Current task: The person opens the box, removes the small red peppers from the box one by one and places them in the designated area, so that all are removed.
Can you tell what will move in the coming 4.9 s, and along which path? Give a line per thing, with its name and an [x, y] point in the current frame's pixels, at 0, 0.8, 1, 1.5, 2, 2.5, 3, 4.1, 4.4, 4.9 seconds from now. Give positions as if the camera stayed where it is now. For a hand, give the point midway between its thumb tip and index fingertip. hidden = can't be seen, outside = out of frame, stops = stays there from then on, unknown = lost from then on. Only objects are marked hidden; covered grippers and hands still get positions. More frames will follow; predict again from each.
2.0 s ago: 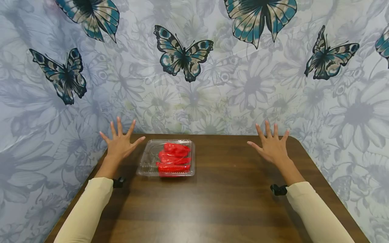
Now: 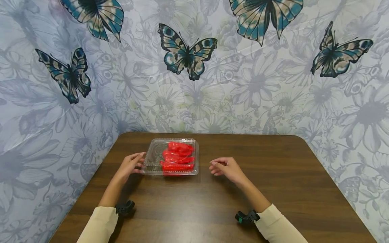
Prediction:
left hand: [142, 153] [144, 156] [144, 157] [146, 160] stops
right hand: [211, 165] [198, 170] [198, 171] [200, 174] [200, 176] [199, 177] [200, 177] [202, 170] stops

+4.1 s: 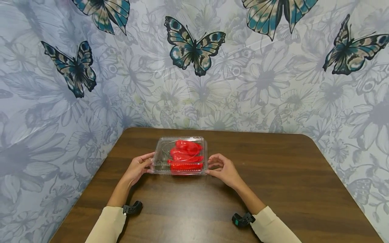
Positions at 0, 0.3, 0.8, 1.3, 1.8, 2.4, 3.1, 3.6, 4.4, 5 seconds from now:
right hand: [207, 167] [207, 168] [207, 168] [207, 166] [208, 160] [208, 152] [209, 144] [208, 142] [208, 139] [207, 138]

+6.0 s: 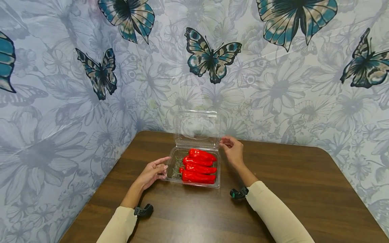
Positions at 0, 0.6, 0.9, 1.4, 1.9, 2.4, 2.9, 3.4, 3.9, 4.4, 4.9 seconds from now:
right hand: [221, 142] [220, 143] [220, 144] [220, 145] [220, 147] [220, 146] [222, 146] [215, 152] [203, 163] [193, 173] [192, 176]

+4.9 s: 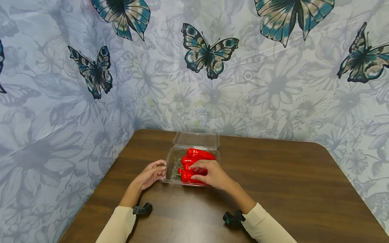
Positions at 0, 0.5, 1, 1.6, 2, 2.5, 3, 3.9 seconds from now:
small red pepper: [195, 177] [195, 177] [196, 176] [195, 176] [195, 177] [196, 177] [195, 176] [201, 166]
right hand: [190, 175] [191, 177] [190, 179] [189, 179] [189, 180] [189, 180] [188, 178] [194, 165]

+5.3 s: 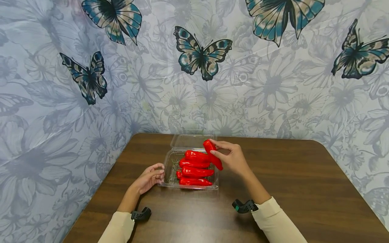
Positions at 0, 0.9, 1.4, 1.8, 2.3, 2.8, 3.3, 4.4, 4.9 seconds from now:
small red pepper: [213, 155] [223, 148] [230, 146] [236, 146] [241, 147] [244, 152] [243, 156] stops
right hand: [211, 147] [223, 140] [232, 137] [238, 137] [244, 138] [246, 141] [245, 145] [246, 147] [246, 148]

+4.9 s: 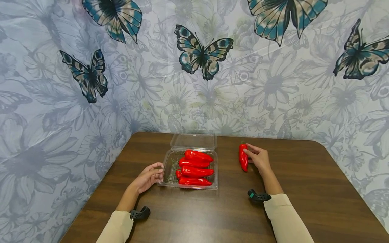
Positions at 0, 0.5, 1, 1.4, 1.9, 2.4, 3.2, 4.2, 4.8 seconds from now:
right hand: [246, 148] [248, 147] [247, 140] [238, 138] [222, 144] [203, 157] [194, 169] stops

